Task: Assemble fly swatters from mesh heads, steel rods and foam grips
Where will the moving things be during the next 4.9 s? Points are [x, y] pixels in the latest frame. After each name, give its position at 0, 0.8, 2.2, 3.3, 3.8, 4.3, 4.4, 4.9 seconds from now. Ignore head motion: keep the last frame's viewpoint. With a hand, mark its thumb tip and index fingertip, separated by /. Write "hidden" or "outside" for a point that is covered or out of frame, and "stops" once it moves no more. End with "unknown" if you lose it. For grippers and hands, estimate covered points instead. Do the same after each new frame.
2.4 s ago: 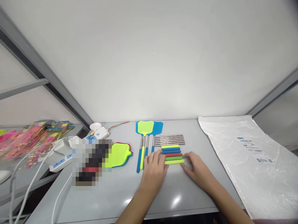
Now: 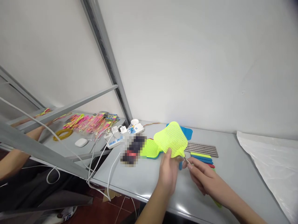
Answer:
lime green mesh swatter head: [171, 139] [154, 139] [150, 148] [154, 146] stops
steel rod: [187, 161] hidden [163, 146] hidden hidden [198, 146] [201, 145] [205, 146]
lime green foam grip: [217, 202] hidden hidden [207, 168] [227, 174] [206, 178] [201, 176] [201, 171]
left hand: [173, 149]/[179, 146] [151, 140]/[156, 138] [154, 158]/[154, 151] [202, 169]/[201, 171] [212, 172]/[216, 175] [189, 147]/[185, 150] [191, 146]/[188, 148] [193, 149]/[193, 148]
right hand: [188, 163]/[186, 171] [199, 169]/[199, 175] [161, 148]/[167, 150] [209, 169]/[208, 173] [229, 176]/[232, 183] [217, 180]/[209, 179] [208, 179]/[204, 178] [208, 174]/[206, 175]

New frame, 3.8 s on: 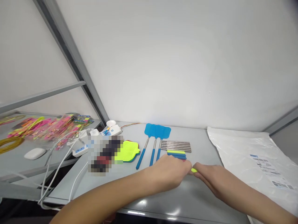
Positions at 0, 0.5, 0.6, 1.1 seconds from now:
steel rod: hidden [171, 145] [174, 144] [177, 144]
lime green foam grip: [194, 170] [179, 175] [175, 174] [175, 169]
left hand: [181, 169]/[185, 172] [161, 147]/[158, 150] [164, 146]/[162, 148] [167, 148]/[168, 148]
right hand: [195, 171]/[198, 177] [188, 176]/[182, 175] [181, 176]/[177, 175] [181, 171]/[180, 172]

